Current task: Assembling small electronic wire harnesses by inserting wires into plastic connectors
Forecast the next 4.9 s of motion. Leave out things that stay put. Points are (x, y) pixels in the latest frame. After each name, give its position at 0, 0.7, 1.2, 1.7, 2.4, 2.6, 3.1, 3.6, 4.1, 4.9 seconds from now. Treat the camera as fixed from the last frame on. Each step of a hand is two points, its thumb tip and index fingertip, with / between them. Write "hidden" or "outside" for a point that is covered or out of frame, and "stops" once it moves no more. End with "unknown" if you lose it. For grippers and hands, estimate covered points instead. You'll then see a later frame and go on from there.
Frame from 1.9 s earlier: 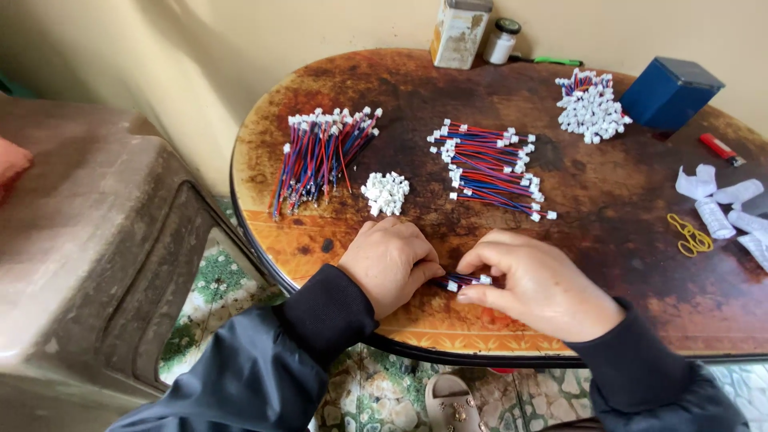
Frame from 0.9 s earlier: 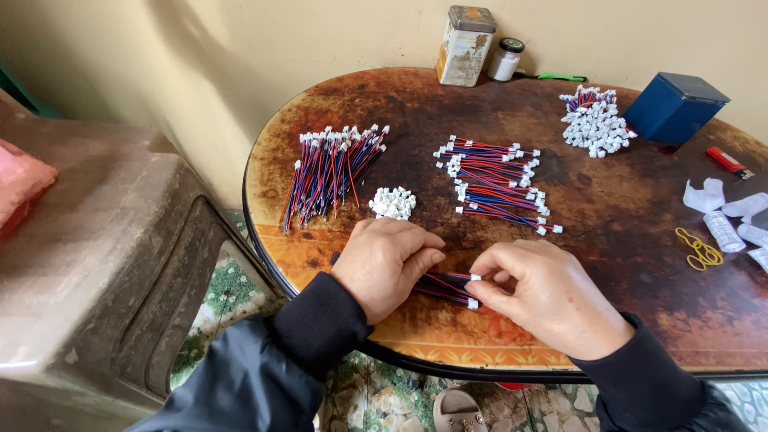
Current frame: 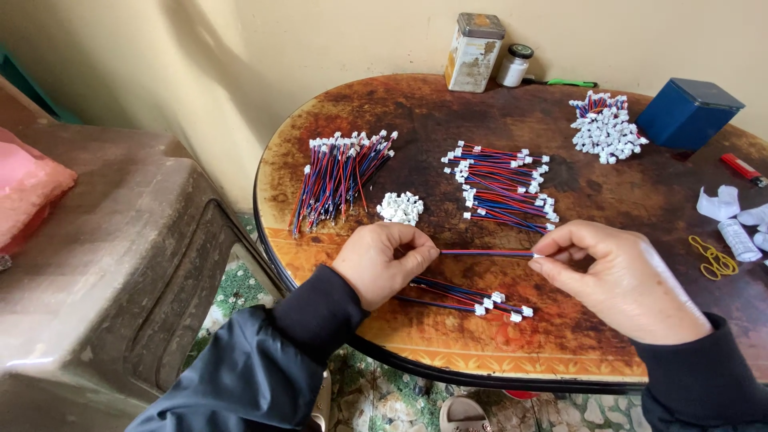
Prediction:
red, blue and black wire harness: (482, 252) (466, 251) (466, 246) (461, 256) (462, 260) (461, 259) (462, 257) (460, 259) (462, 254) (471, 257)
left hand: (433, 251)/(430, 260) (442, 249)/(442, 248) (448, 248)/(445, 254) (449, 250)/(448, 257) (447, 249)/(448, 257) (446, 245)/(446, 256) (446, 244)/(447, 256) (447, 249)/(446, 257) (397, 200)/(402, 201) (425, 231)/(420, 230)
right hand: (537, 265)/(539, 261) (478, 254)/(477, 265) (479, 251)/(473, 248) (471, 259)/(470, 269) (470, 261)/(470, 271) (468, 260)/(469, 271) (470, 258)/(470, 271) (468, 258)/(469, 273) (471, 259)/(473, 275) (481, 262)/(483, 280)

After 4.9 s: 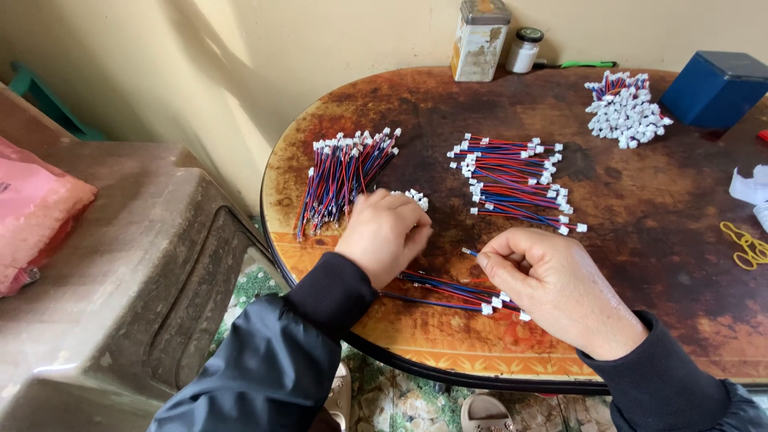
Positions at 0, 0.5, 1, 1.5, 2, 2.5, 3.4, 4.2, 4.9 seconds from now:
red, blue and black wire harness: (474, 254) (465, 258) (466, 262) (466, 263) (467, 277) (463, 264) (464, 253) (461, 251) (492, 216)
small white plastic connector: hidden hidden (452, 259) (453, 262) (454, 258) (454, 254) (454, 254) (455, 251) (475, 216)
left hand: (427, 230)/(423, 229) (439, 243)/(449, 244) (447, 251)/(455, 254) (450, 253)/(458, 257) (454, 253)/(455, 261) (449, 245)/(461, 248) (448, 251)/(455, 248) (449, 250)/(456, 247) (453, 283)/(452, 263)
right hand: (485, 260)/(487, 278) (477, 264)/(476, 278) (474, 267)/(475, 283) (474, 269)/(479, 285) (471, 264)/(480, 282) (471, 258)/(471, 272) (476, 260)/(481, 269) (472, 253)/(476, 263) (499, 221)/(503, 212)

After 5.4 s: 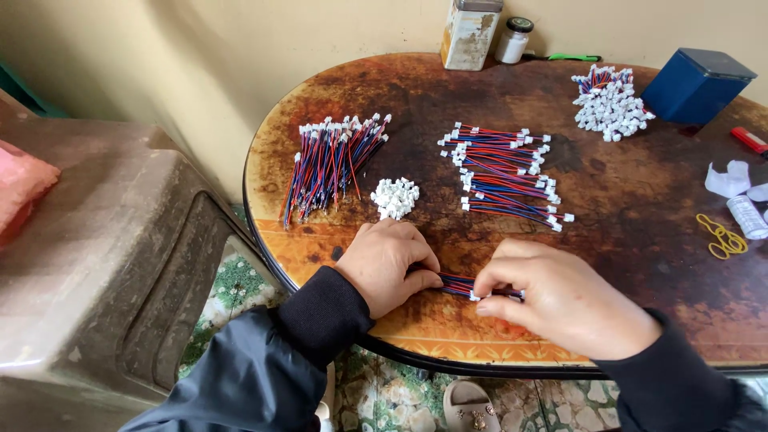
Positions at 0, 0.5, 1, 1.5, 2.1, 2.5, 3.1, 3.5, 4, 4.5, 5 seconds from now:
red, blue and black wire harness: hidden (454, 287) (469, 276) (473, 246) (451, 245) stops
left hand: (441, 281)/(434, 274) (439, 274)/(430, 273) (457, 274)/(457, 277) (435, 247)/(435, 254) (434, 233)/(437, 237) (435, 240)/(434, 245) (437, 238)/(434, 246) (432, 231)/(435, 240) (435, 238)/(434, 243) (372, 215)/(383, 214) (387, 217)/(387, 222)
right hand: (477, 310)/(484, 301) (477, 297)/(487, 297) (483, 276)/(493, 277) (516, 240)/(514, 244) (463, 253)/(464, 260) (470, 250)/(469, 261) (462, 248)/(457, 253) (465, 247)/(464, 260) (471, 244)/(472, 259) (467, 248)/(468, 261) (466, 250)/(467, 264)

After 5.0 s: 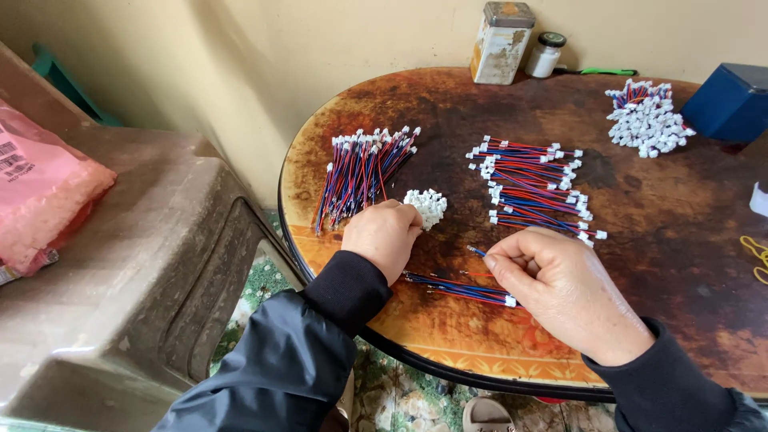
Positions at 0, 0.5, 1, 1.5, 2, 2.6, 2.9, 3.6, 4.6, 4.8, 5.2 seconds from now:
small white plastic connector: hidden hidden (428, 246) (440, 234) (467, 251) (469, 255) stops
left hand: (414, 227)/(413, 231) (411, 228)/(429, 217) (427, 241)/(426, 226) (453, 240)/(441, 236) (456, 249)/(468, 238) (461, 254)/(472, 246) (463, 257)/(468, 247) (464, 259)/(471, 250) stops

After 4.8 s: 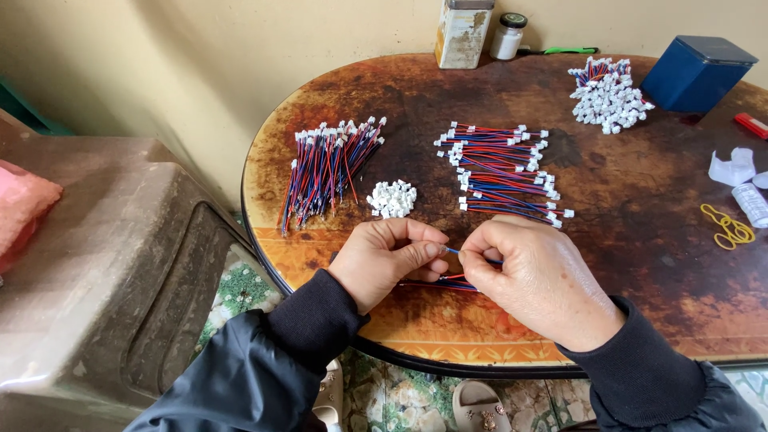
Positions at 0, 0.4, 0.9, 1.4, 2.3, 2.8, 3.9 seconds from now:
left hand: (436, 248)/(442, 243) (435, 247)/(443, 242) (436, 247)/(440, 241) (438, 250)/(442, 244) (436, 250)/(442, 245) (438, 249)/(442, 246) (425, 235)/(439, 234)

